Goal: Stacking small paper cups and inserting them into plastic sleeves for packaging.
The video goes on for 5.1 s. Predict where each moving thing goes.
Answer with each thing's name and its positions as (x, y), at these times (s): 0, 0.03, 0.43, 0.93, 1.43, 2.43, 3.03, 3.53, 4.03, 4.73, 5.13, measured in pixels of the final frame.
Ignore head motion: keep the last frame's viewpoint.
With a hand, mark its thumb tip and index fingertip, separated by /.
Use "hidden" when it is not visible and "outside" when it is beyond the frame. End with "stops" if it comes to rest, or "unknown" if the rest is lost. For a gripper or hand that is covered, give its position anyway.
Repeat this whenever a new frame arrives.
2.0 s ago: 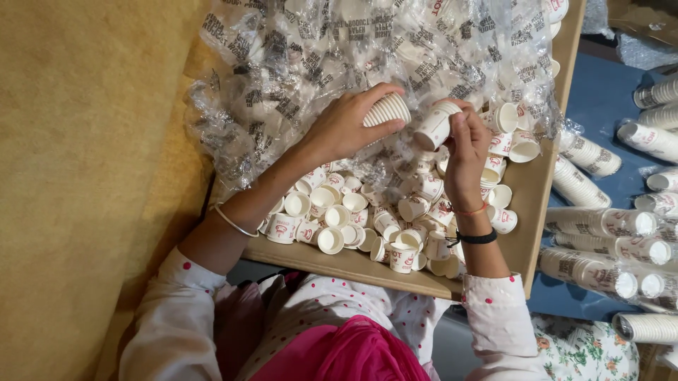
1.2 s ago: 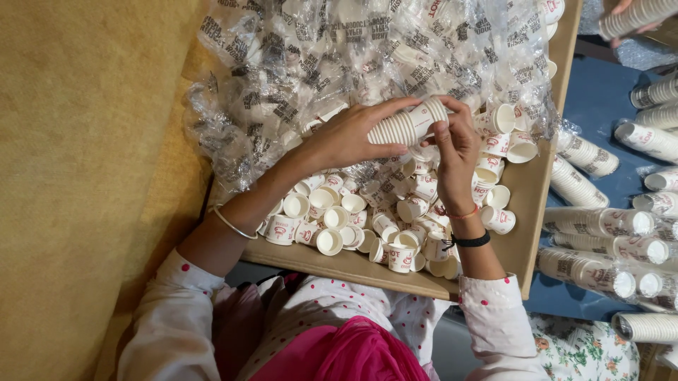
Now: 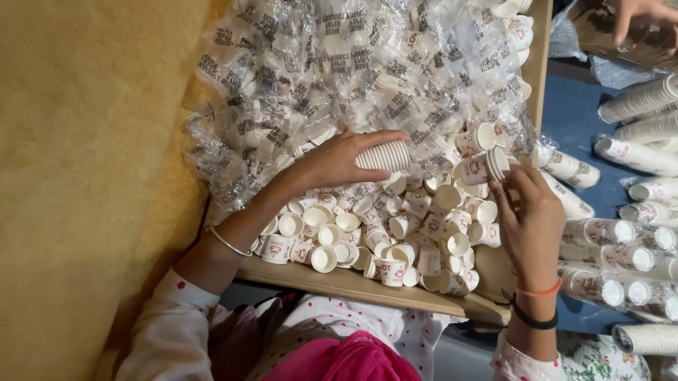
tall stack of white paper cups: (371, 159) (371, 159) (374, 166) (385, 167) (381, 165) (388, 177) (392, 152) (471, 134) (475, 135) (497, 141) (502, 145)
short stack of paper cups: (485, 167) (481, 162) (426, 160) hidden hidden hidden hidden hidden hidden hidden hidden
clear printed plastic sleeve: hidden hidden hidden hidden hidden hidden hidden (399, 140) (403, 133) (395, 141) (388, 193)
left hand: (394, 177)/(411, 132) (394, 178)/(411, 134) (390, 192)/(411, 139) (394, 159)/(408, 141) (391, 161)/(400, 140) (392, 194)/(411, 159) (389, 142)/(405, 127) (390, 145)/(398, 125) (385, 178)/(392, 175) (392, 173)/(405, 161) (373, 193)/(381, 196)
right hand: (490, 183)/(498, 181) (490, 177)/(495, 174) (434, 174)/(437, 168) (424, 194)/(437, 165) (412, 246)/(417, 209) (453, 174)/(460, 166) (376, 184)/(448, 121) (430, 156)/(541, 114) (440, 154)/(548, 131) (455, 155)/(567, 150) (459, 159)/(566, 160)

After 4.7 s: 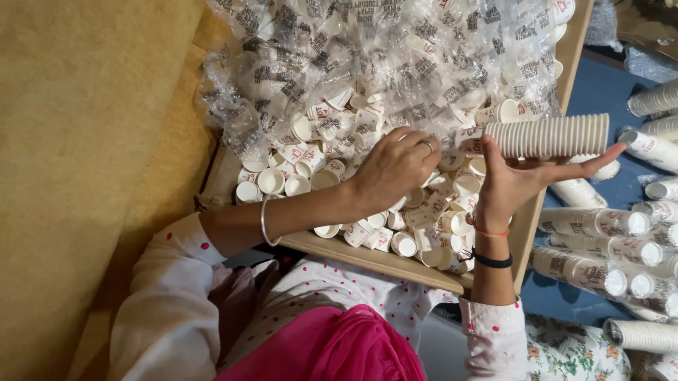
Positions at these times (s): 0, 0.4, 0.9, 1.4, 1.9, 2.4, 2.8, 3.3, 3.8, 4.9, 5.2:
tall stack of white paper cups: (533, 138) (538, 142) (538, 143) (520, 145) (487, 146) (567, 145) (535, 151) (482, 165) (408, 138) (414, 159) (416, 183)
clear printed plastic sleeve: (424, 125) (429, 179) (407, 168) (425, 148) (401, 137) (423, 153) (405, 149) (399, 146) (402, 135) (419, 157) (419, 182)
left hand: (416, 159)/(432, 147) (411, 177)/(422, 181) (419, 198)/(414, 160) (414, 177)/(422, 136) (410, 156)/(406, 115) (418, 154)/(441, 144) (409, 176)/(437, 128) (404, 177)/(448, 119) (409, 175)/(454, 126) (422, 190)/(451, 128) (421, 205)/(444, 168)
right hand: (485, 147)/(608, 157) (488, 153)/(607, 167) (480, 150)/(607, 173) (461, 153)/(580, 166) (436, 159)/(546, 159) (493, 138)/(659, 199) (465, 144)/(645, 197) (428, 160)/(557, 203) (406, 171)/(410, 153) (454, 152)/(477, 129) (440, 177)/(449, 135)

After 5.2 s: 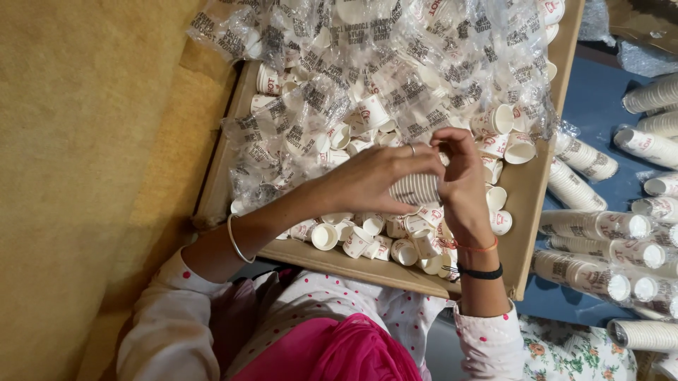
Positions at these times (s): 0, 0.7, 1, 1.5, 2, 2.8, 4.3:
tall stack of white paper cups: (408, 187) (392, 181) (390, 191) (377, 214) (430, 182) (585, 331) (575, 280)
clear printed plastic sleeve: (411, 186) (394, 178) (391, 188) (377, 214) (430, 182) (585, 331) (575, 280)
left hand: (414, 209)/(434, 172) (417, 179)/(403, 162) (413, 184)/(407, 162) (414, 199)/(429, 149) (417, 136)/(409, 135) (444, 161)/(439, 144) (390, 177)/(395, 153)
right hand: (431, 181)/(438, 139) (422, 169)/(428, 168) (415, 172)/(425, 160) (410, 190)/(425, 166) (423, 247)/(459, 202) (561, 320)/(599, 343) (437, 172)/(438, 168)

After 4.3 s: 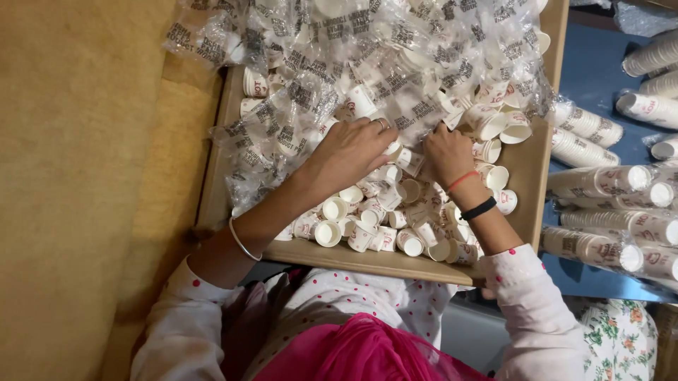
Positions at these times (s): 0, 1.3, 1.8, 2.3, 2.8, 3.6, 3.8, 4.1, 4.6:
tall stack of white paper cups: (388, 144) (368, 142) (366, 145) (367, 141) (365, 130) (373, 149) (383, 157) (376, 143) (379, 128)
short stack of paper cups: hidden hidden hidden hidden (394, 162) (407, 141) hidden hidden hidden
left hand: (387, 162)/(389, 137) (358, 158)/(382, 107) (347, 157)/(369, 122) (345, 156)/(384, 123) (356, 150)/(367, 98) (384, 168)/(392, 123) (405, 176)/(401, 126) (400, 155)/(388, 127) (382, 109)/(394, 103)
right hand: (436, 151)/(436, 147) (445, 119)/(407, 121) (402, 131)/(422, 101) (382, 157)/(387, 128) (387, 185)/(373, 164) (417, 114)/(400, 119) (417, 121)/(387, 105) (415, 116)/(411, 115) (401, 139)/(409, 141)

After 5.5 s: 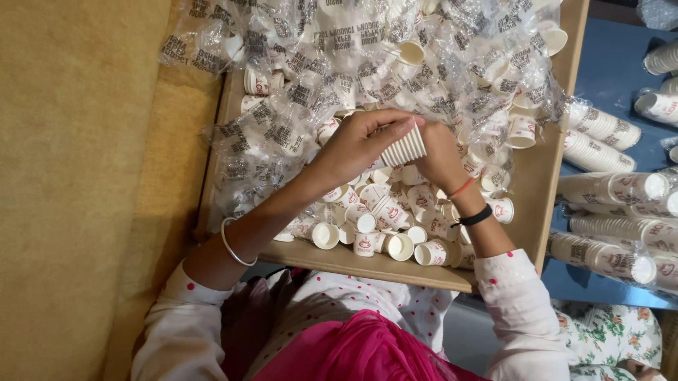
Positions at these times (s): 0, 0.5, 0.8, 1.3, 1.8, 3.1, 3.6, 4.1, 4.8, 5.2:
tall stack of white paper cups: (396, 147) (390, 150) (399, 163) (390, 136) (386, 139) (401, 135) (395, 122) (398, 124) (401, 136) (410, 131)
short stack of paper cups: (383, 206) (383, 206) (383, 206) (383, 206) (383, 206) (383, 206) (383, 206) (371, 204) (468, 101) hidden
left hand: (408, 126)/(421, 122) (414, 156)/(408, 136) (421, 184)/(423, 123) (413, 139)/(415, 101) (413, 138)/(412, 98) (408, 123)/(404, 107) (397, 113)/(396, 93) (402, 117)/(399, 99) (411, 127)/(403, 107) (414, 140)/(407, 106)
right hand: (408, 144)/(409, 138) (430, 136)/(431, 122) (407, 150)/(419, 134) (398, 166)/(404, 159) (399, 172)/(407, 169) (445, 121)/(452, 110) (408, 211)/(379, 179) (370, 218)/(374, 186) (445, 128)/(494, 75) (408, 152)/(451, 90)

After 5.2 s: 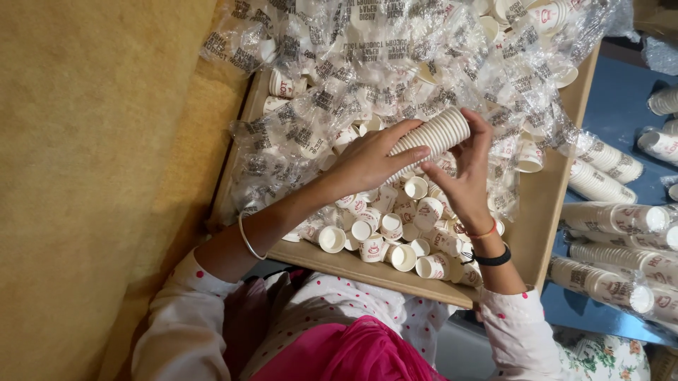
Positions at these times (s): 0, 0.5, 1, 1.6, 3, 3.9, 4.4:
tall stack of white paper cups: (424, 145) (418, 137) (421, 144) (456, 134) (454, 141) (481, 124) (435, 160)
clear printed plastic sleeve: hidden hidden hidden (372, 71) (393, 146) (398, 161) (390, 166)
left hand: (428, 153)/(421, 121) (432, 159)/(420, 104) (417, 122)/(398, 72) (361, 116)/(366, 101) (400, 123)/(406, 114) (384, 132)/(401, 129) (402, 124)/(401, 118)
right hand: (421, 164)/(465, 110) (398, 171)/(457, 112) (392, 172)/(477, 108) (417, 158)/(527, 110) (423, 179)/(521, 99) (435, 161)/(550, 131) (420, 195)/(473, 97)

